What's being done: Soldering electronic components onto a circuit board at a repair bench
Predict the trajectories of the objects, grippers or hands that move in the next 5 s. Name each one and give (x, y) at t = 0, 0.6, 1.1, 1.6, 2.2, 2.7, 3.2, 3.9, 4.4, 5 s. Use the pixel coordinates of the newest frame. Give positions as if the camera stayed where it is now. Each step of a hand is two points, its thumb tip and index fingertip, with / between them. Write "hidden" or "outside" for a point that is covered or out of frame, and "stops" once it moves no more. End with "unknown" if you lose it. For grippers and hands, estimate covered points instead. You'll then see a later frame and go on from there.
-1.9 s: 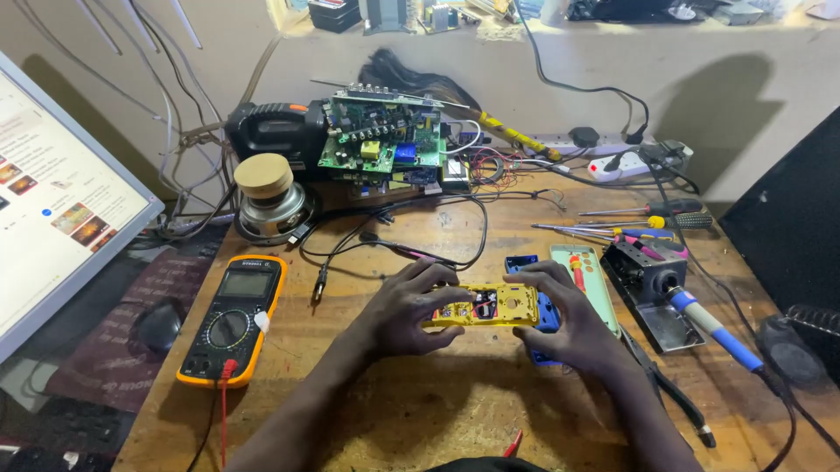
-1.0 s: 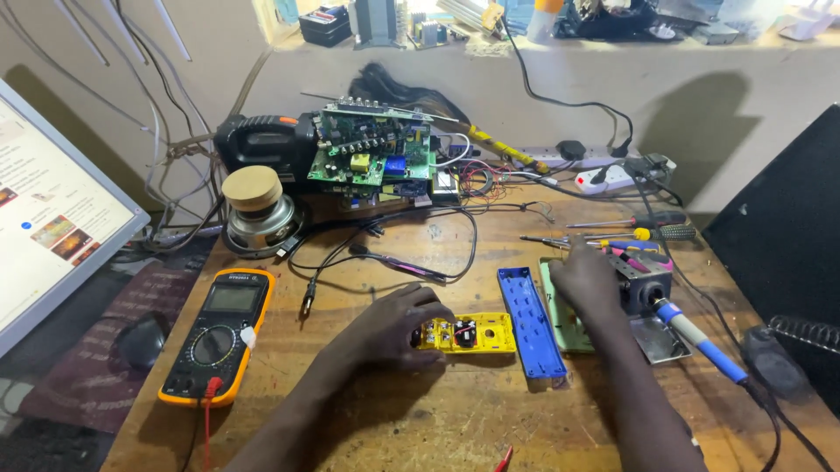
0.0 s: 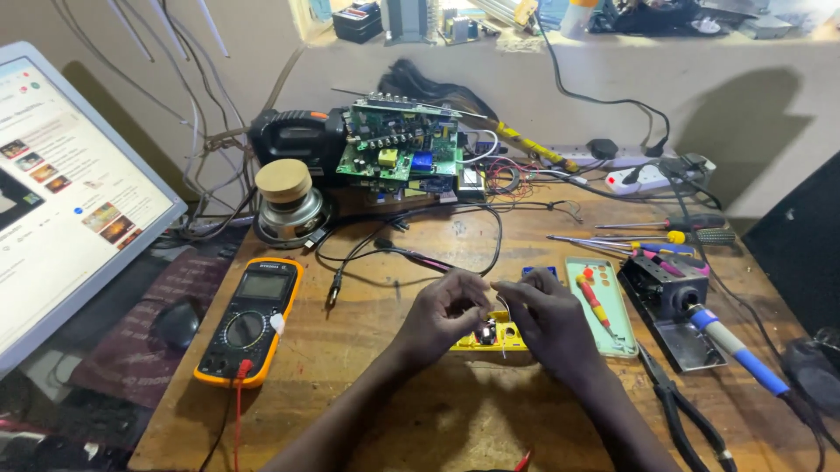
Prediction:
blue soldering iron: (722, 334) (722, 334) (722, 334) (739, 325) (804, 363) (788, 352) (763, 334) (690, 347) (716, 321) (685, 334)
black long-nose pliers: (675, 403) (675, 403) (675, 403) (675, 403) (675, 403) (675, 403) (675, 403) (675, 403) (666, 389) (649, 372)
thin solder wire: (497, 296) (436, 278) (456, 286) (462, 291) (461, 295) hidden hidden hidden hidden (473, 296)
left hand: (486, 311)/(489, 288) (460, 275)/(466, 277) (475, 288)/(479, 291) (481, 294)/(486, 297) (476, 295)/(479, 290) (470, 294)/(485, 284) (459, 286)/(477, 267) (514, 312)/(516, 279) (545, 322)/(549, 293) (577, 347)/(585, 330)
right hand: (510, 296)/(496, 293) (514, 303)/(497, 302) (665, 337)/(652, 328) (731, 325)/(726, 309) (811, 356)/(804, 363) (797, 351)/(773, 373) (778, 328)/(753, 326) (654, 399)/(662, 354) (656, 365)/(688, 330) (635, 386)/(657, 340)

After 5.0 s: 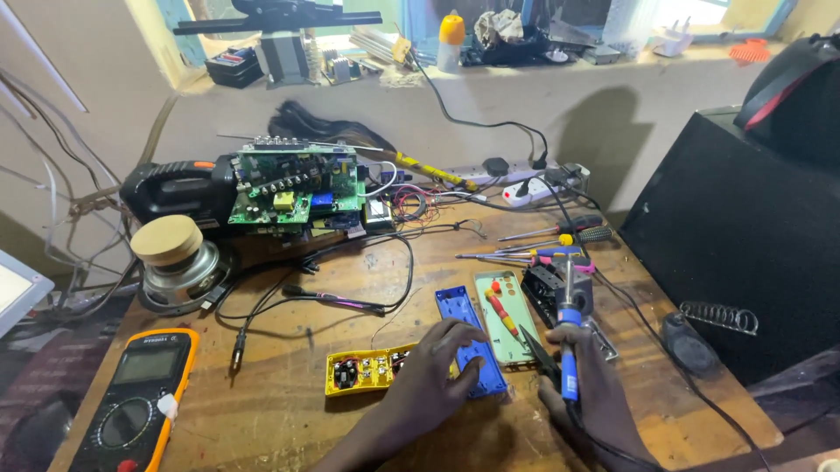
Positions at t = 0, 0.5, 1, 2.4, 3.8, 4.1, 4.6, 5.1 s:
blue soldering iron: (570, 330) (473, 256) (487, 278) (484, 289) (481, 276) (463, 286) (491, 271) (485, 274)
black long-nose pliers: (549, 372) (431, 300) (351, 309) (359, 309) (348, 301) (340, 301) (319, 290) (338, 303)
left hand: (482, 362)/(487, 344) (436, 325)/(436, 316) (393, 298)/(388, 307) (391, 303)/(387, 311) (377, 294)/(374, 305) (372, 290)/(370, 305) (354, 282)/(353, 296) (381, 295)/(378, 312)
right hand: (542, 387)/(552, 340) (426, 300)/(458, 257) (502, 281)/(485, 269) (493, 287)/(481, 272) (497, 274)/(497, 271) (471, 309)/(479, 302) (504, 265)/(502, 287) (500, 267)/(497, 281)

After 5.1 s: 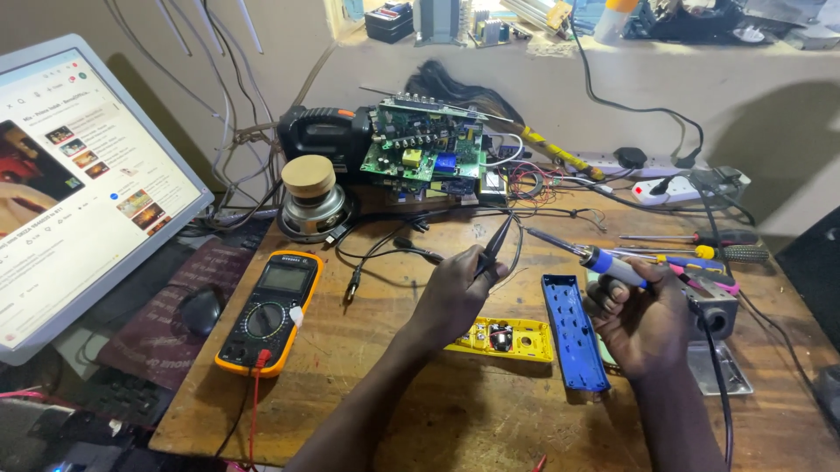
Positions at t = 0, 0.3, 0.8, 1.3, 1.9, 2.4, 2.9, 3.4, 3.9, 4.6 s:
blue soldering iron: (617, 269) (617, 270) (614, 271) (591, 286) (614, 274) (610, 292) (616, 305) (615, 306) (593, 285) (595, 300)
black long-nose pliers: (484, 261) (492, 263) (491, 268) (481, 260) (445, 257) (381, 294) (367, 318) (374, 327) stops
left hand: (506, 265)/(495, 281) (510, 264)/(509, 285) (506, 267)/(508, 266) (492, 269)/(482, 267) (456, 261)/(454, 265) (393, 300)/(366, 283) (415, 309)/(412, 297) (475, 312)/(481, 317) (517, 280)/(522, 286) (524, 287)/(530, 282)
right hand: (635, 265)/(628, 279) (637, 265)/(631, 283) (635, 267)/(624, 284) (598, 312)/(599, 306) (636, 270)/(629, 267) (623, 321)/(621, 298) (628, 305)/(623, 297) (631, 302)/(624, 296) (567, 331)/(588, 293) (571, 310)/(598, 296)

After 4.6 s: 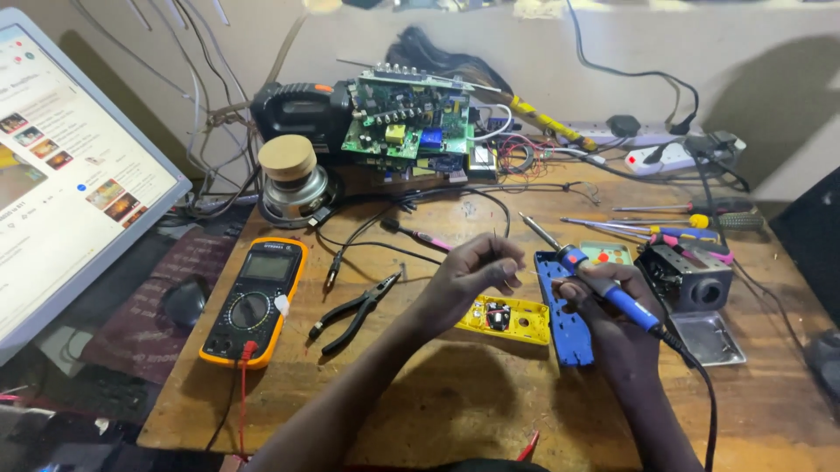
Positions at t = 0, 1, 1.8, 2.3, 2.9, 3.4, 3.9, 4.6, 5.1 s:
blue soldering iron: (588, 271) (570, 278) (569, 281) (594, 318) (567, 309) (591, 346) stops
thin solder wire: (505, 273) (481, 254) (480, 274) (464, 286) (473, 288) (473, 291) (476, 292) (479, 291) (483, 293)
left hand: (514, 262)/(521, 256) (493, 253)/(494, 265) (506, 277)/(510, 276) (465, 283)/(468, 287) (480, 288)/(480, 290) (475, 288)/(479, 291) (475, 289)/(481, 294) (480, 290)/(482, 291) (485, 295)/(487, 290)
right hand: (563, 283)/(590, 268) (548, 300)/(571, 288) (542, 295)/(561, 270) (612, 320)/(591, 312) (549, 333)/(556, 318) (601, 340)/(591, 347) (602, 340)/(592, 348) stops

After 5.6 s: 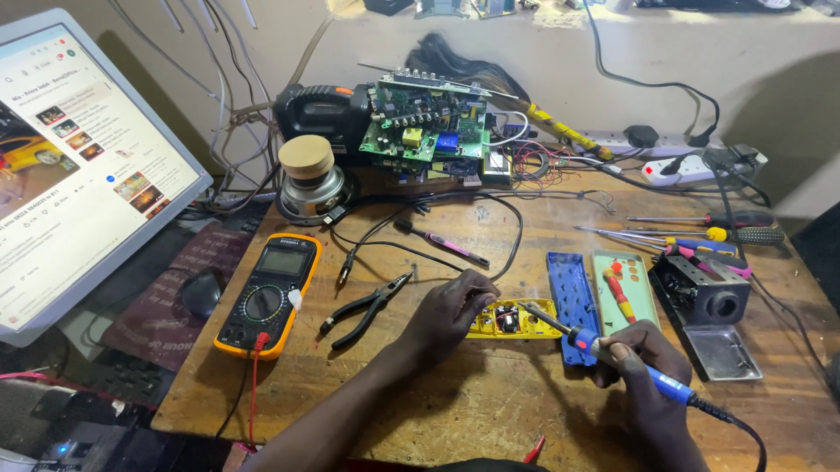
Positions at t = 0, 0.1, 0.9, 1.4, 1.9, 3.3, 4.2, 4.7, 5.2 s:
blue soldering iron: (601, 349) (601, 348) (597, 351) (587, 366) (584, 365) (581, 358) (581, 359) (582, 359) (589, 356)
right hand: (616, 346)/(605, 354) (616, 346)/(604, 349) (610, 346)/(598, 357) (594, 364)/(587, 368) (591, 368)/(585, 367) (584, 358)/(574, 360) (585, 356)/(577, 358) (586, 357)/(577, 358) (597, 356)/(587, 359)

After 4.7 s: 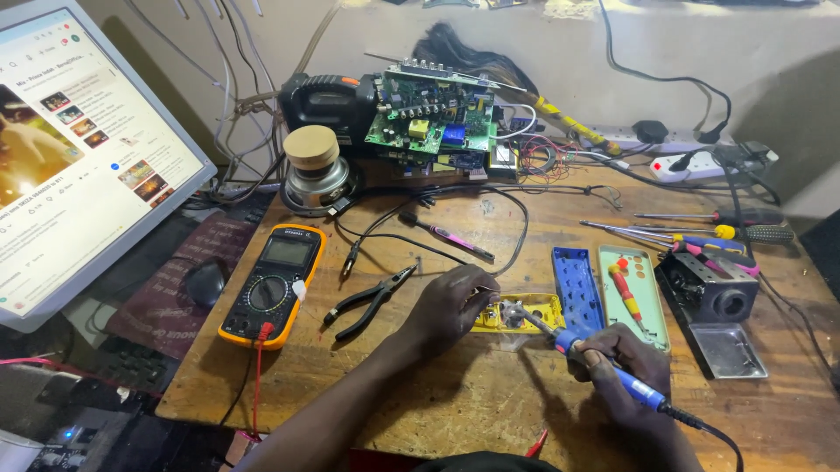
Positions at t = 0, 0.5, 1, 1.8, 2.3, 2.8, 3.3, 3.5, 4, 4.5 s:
blue soldering iron: (587, 354) (594, 351) (627, 329) (648, 299) (648, 297) (647, 295) (647, 295) (647, 295) (645, 295) (635, 289)
thin solder wire: (488, 291) (491, 293) hidden hidden (467, 263) (463, 263) (460, 266) (457, 265) (454, 262) (450, 265)
left hand: (493, 296)/(494, 293) (496, 296)/(496, 296) (440, 253)/(440, 257) (479, 234)/(479, 238) (482, 261)/(480, 263) stops
right hand: (591, 352)/(581, 353) (603, 351)/(592, 355) (644, 333)/(633, 327) (646, 306)/(649, 296) (649, 304)/(648, 291) (648, 308)/(648, 293) (649, 304)/(649, 293) (648, 303)/(648, 292) (644, 302)/(643, 293) (633, 296)/(631, 283)

